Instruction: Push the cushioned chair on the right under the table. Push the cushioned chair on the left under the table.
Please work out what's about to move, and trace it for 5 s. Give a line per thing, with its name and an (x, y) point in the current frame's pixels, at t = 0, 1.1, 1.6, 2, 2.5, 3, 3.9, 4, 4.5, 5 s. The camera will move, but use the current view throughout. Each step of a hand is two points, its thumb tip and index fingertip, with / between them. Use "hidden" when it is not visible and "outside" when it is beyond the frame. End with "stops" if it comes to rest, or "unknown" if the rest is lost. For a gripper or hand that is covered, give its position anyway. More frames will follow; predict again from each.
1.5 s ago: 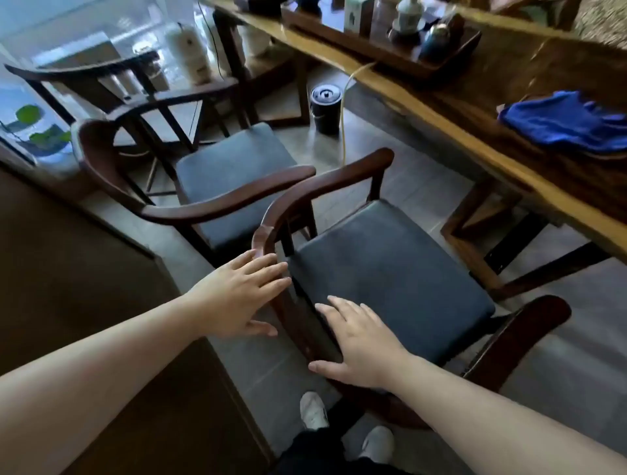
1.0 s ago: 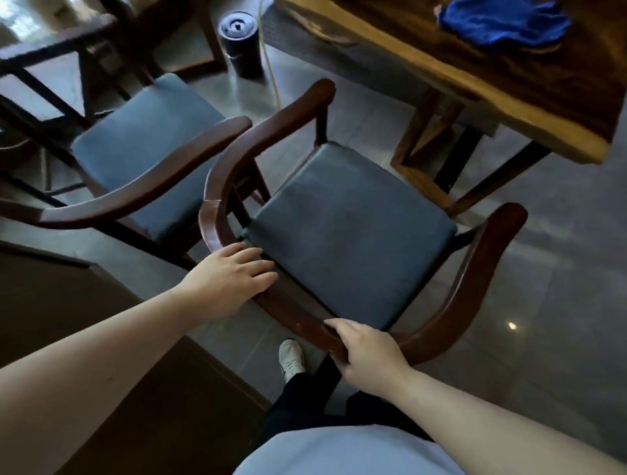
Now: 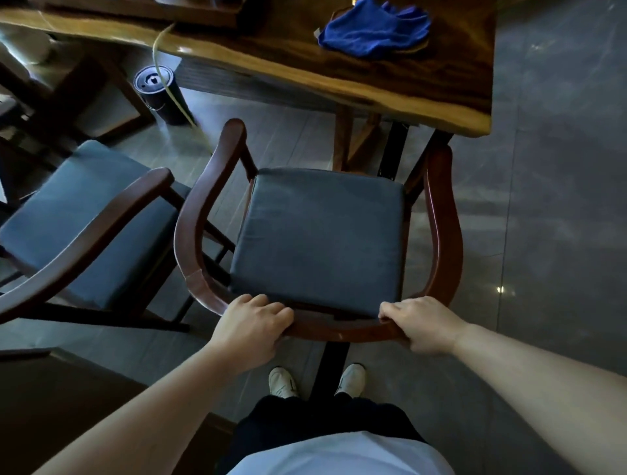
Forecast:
wooden armchair with blue-grey cushion: (319, 240) (288, 203) (280, 192) (297, 194) (319, 185) (330, 187) (344, 182) stops
left hand: (283, 336)/(279, 327) (198, 254)/(220, 249) (187, 247)/(208, 236) (276, 276)/(284, 269) (311, 267)/(316, 263) (329, 263)/(330, 258) (135, 265)/(118, 252) (109, 271)/(93, 257) (6, 291)/outside outside
right hand: (401, 333)/(384, 318) (266, 292)/(286, 287) (272, 286)/(273, 264) (355, 299)/(360, 288) (396, 281)/(395, 271) (408, 275)/(406, 266) (199, 253)/(169, 210) (173, 253)/(139, 211) (67, 256)/(36, 220) (47, 263)/(20, 240)

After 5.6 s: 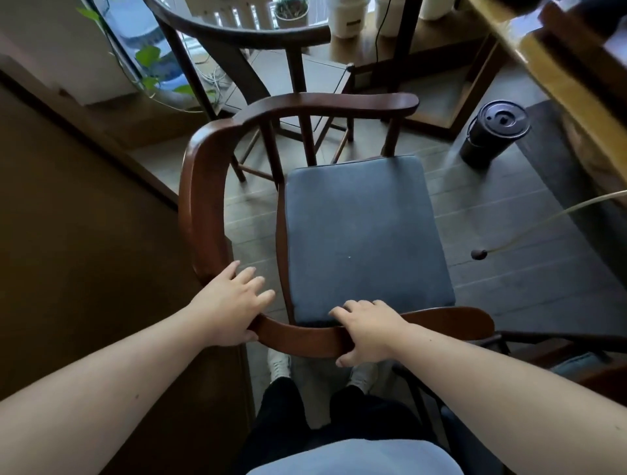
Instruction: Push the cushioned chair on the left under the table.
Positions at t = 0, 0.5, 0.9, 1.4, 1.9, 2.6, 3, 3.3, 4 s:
wooden armchair with blue-grey cushion: (364, 238) (363, 237) (383, 239) (395, 241) (386, 229) (389, 232) (410, 238) (406, 229) (404, 208)
left hand: (264, 334)/(276, 286) (247, 327)/(253, 298) (301, 334)/(293, 321) (310, 340)/(315, 312) (246, 253)/(259, 242) (264, 255)/(266, 239) (293, 261)/(296, 244) (284, 246)/(307, 235) (292, 201)/(295, 192)
right hand: (335, 361)/(333, 312) (317, 347)/(353, 336) (374, 359)/(398, 338) (399, 358)/(417, 340) (308, 286)/(318, 319) (347, 321)/(352, 347) (365, 323)/(371, 352) (307, 274)/(336, 266) (300, 278)/(316, 260)

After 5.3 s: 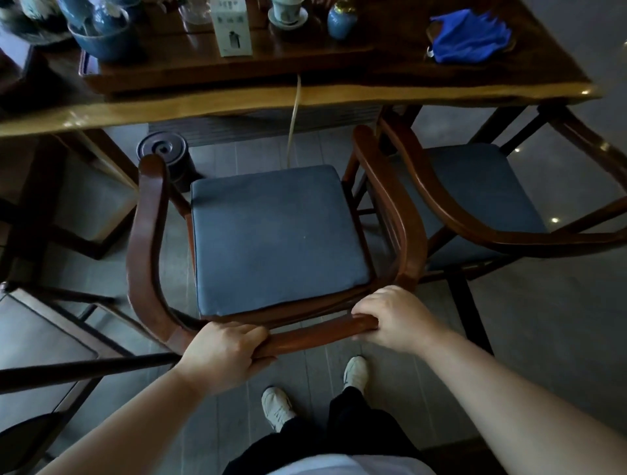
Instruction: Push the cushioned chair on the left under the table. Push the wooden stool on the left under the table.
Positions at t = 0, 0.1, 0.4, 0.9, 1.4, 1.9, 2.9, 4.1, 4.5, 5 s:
wooden armchair with blue-grey cushion: (277, 240) (277, 241) (279, 234) (284, 226) (284, 224) (266, 211) stops
wooden stool with curved backrest: (44, 357) (44, 357) (44, 357) (44, 357) (44, 357) (44, 357) (44, 357) outside outside outside
left hand: (270, 357)/(256, 346) (269, 355)/(253, 346) (261, 341)/(247, 331) (281, 320)/(266, 306) (281, 318)/(271, 303) (243, 333)/(230, 283) outside outside outside outside
right hand: (350, 335)/(355, 320) (349, 336)/(354, 319) (343, 329)/(348, 313) (360, 300)/(360, 280) (356, 300)/(357, 281) (291, 325)/(280, 267) (34, 419)/outside outside outside outside

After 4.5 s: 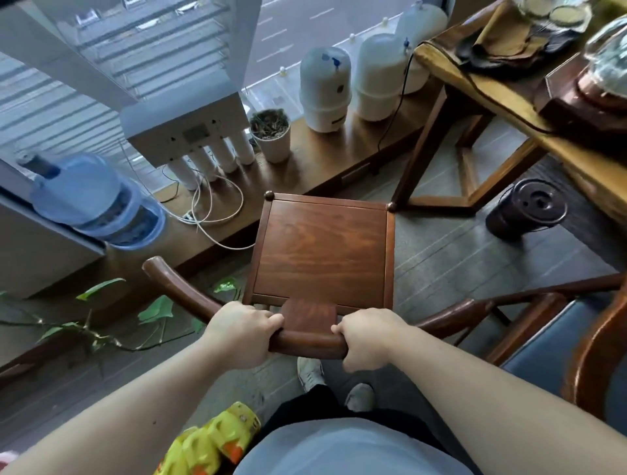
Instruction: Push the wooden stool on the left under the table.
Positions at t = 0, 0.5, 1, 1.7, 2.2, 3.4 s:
wooden stool with curved backrest: (323, 255) (390, 274) (377, 249) (420, 222) (455, 221) (480, 218)
left hand: (259, 354)/(260, 339) (331, 358)/(336, 331) (291, 317)/(291, 310) (336, 236)/(341, 235) (364, 206)/(369, 212) (389, 219)/(392, 222)
right hand: (345, 361)/(334, 338) (403, 390)/(394, 356) (393, 387)/(405, 378) (402, 321)/(414, 318) (421, 297)/(434, 298) (457, 312)/(467, 312)

